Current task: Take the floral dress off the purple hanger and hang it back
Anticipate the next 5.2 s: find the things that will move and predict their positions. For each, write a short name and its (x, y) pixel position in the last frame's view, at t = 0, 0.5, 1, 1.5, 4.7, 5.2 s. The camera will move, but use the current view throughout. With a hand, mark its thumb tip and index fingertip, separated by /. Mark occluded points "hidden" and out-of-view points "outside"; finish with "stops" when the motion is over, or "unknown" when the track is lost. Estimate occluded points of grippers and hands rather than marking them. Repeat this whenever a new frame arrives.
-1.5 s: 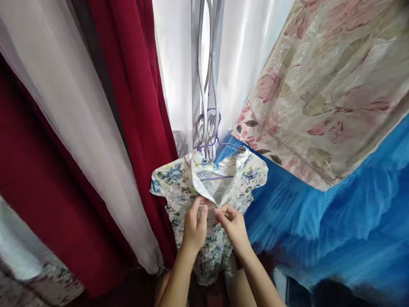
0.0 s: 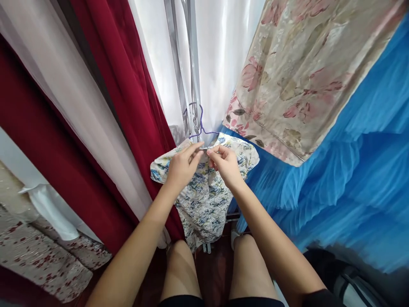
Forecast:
white and blue floral dress: (203, 189) (195, 187) (227, 203) (210, 232) hidden hidden
left hand: (200, 155)/(204, 148) (136, 146)/(140, 155) (207, 191)/(209, 196) (211, 202)/(213, 203) unknown
right hand: (207, 151)/(211, 157) (203, 176)/(208, 182) (243, 195)/(246, 202) (221, 196)/(203, 214) unknown

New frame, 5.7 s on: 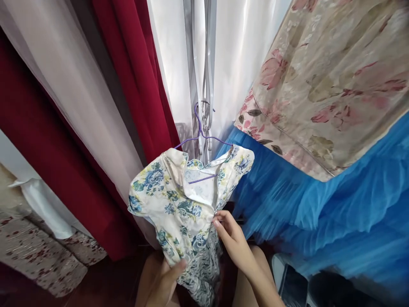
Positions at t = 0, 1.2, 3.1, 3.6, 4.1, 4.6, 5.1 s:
white and blue floral dress: (189, 217) (194, 199) (196, 217) (203, 273) (234, 257) (187, 215) (185, 208)
left hand: (194, 244)/(193, 231) (198, 236)/(208, 225) (142, 204)/(145, 203) (216, 221)/(217, 222) (205, 276)/(193, 283) (138, 193)/(136, 189) (139, 176)/(138, 177)
right hand: (217, 227)/(215, 221) (200, 156)/(199, 164) (199, 223)/(202, 227) (204, 248)/(199, 243) (241, 214)/(241, 221) (213, 170)/(217, 178) (212, 178)/(212, 182)

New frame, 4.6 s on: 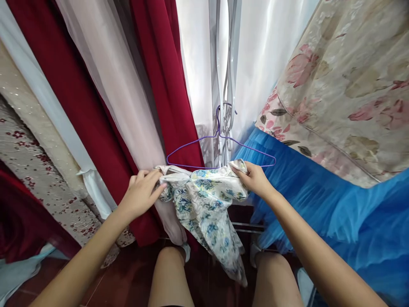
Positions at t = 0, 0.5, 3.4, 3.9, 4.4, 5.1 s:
white and blue floral dress: (208, 207) (205, 201) hidden (210, 200) (216, 189) (219, 197)
purple wire hanger: (219, 148) (219, 148) hidden (267, 161) (233, 129) (235, 138)
left hand: (165, 184)/(163, 181) (165, 170)/(164, 170) unknown
right hand: (233, 167)/(237, 175) (232, 174)/(232, 178) (225, 241)/(220, 191) (256, 207)/(273, 167) (257, 168)/(256, 126) (232, 217)/(231, 219)

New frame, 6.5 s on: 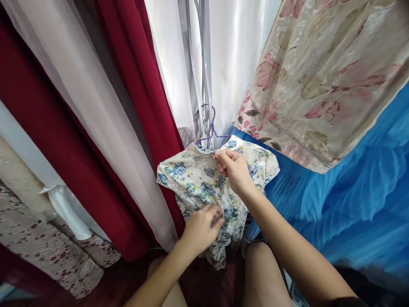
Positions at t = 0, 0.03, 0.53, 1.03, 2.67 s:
white and blue floral dress: (214, 192) (214, 190) (213, 190) (231, 200) (220, 242)
left hand: (218, 215)/(223, 209) (216, 207)/(220, 199) (189, 134)/(192, 139) (196, 197)/(198, 198) (170, 248)/(166, 253)
right hand: (216, 153)/(216, 159) (217, 154)/(217, 161) (219, 167)/(225, 174) (249, 188)/(254, 195) (238, 196)/(238, 195)

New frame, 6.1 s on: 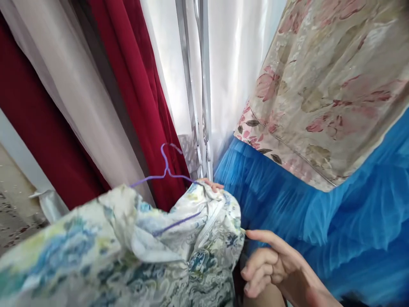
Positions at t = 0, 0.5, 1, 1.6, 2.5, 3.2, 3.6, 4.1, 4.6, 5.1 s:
white and blue floral dress: hidden hidden (193, 231) (206, 215) (202, 200) (196, 193) (212, 203) (223, 258) (242, 257) (230, 216)

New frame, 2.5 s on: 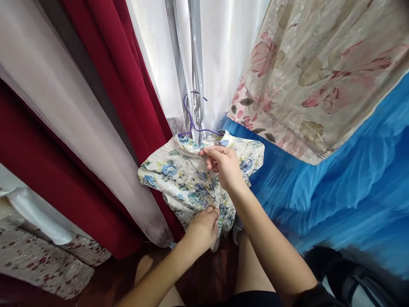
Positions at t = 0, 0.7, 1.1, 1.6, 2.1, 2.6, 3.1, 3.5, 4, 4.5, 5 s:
white and blue floral dress: (199, 183) (195, 177) (210, 186) (225, 234) (241, 231) (228, 195) (196, 182) (200, 197) (206, 190) (160, 260) (132, 266)
purple wire hanger: (195, 133) (195, 133) (195, 133) (195, 133) (195, 133) (195, 133) (195, 133) (189, 139) (182, 129) (97, 192) (155, 187)
left hand: (214, 222)/(219, 220) (144, 133)/(147, 137) unknown
right hand: (206, 148)/(202, 156) (204, 169)/(205, 178) (213, 192)/(215, 202) (227, 226)/(218, 213) (252, 192)/(247, 185) (231, 138)/(230, 140) (225, 141)/(221, 141) (225, 142)/(222, 144) (237, 123)/(243, 131) (207, 220)/(191, 200) (214, 215)/(214, 176)

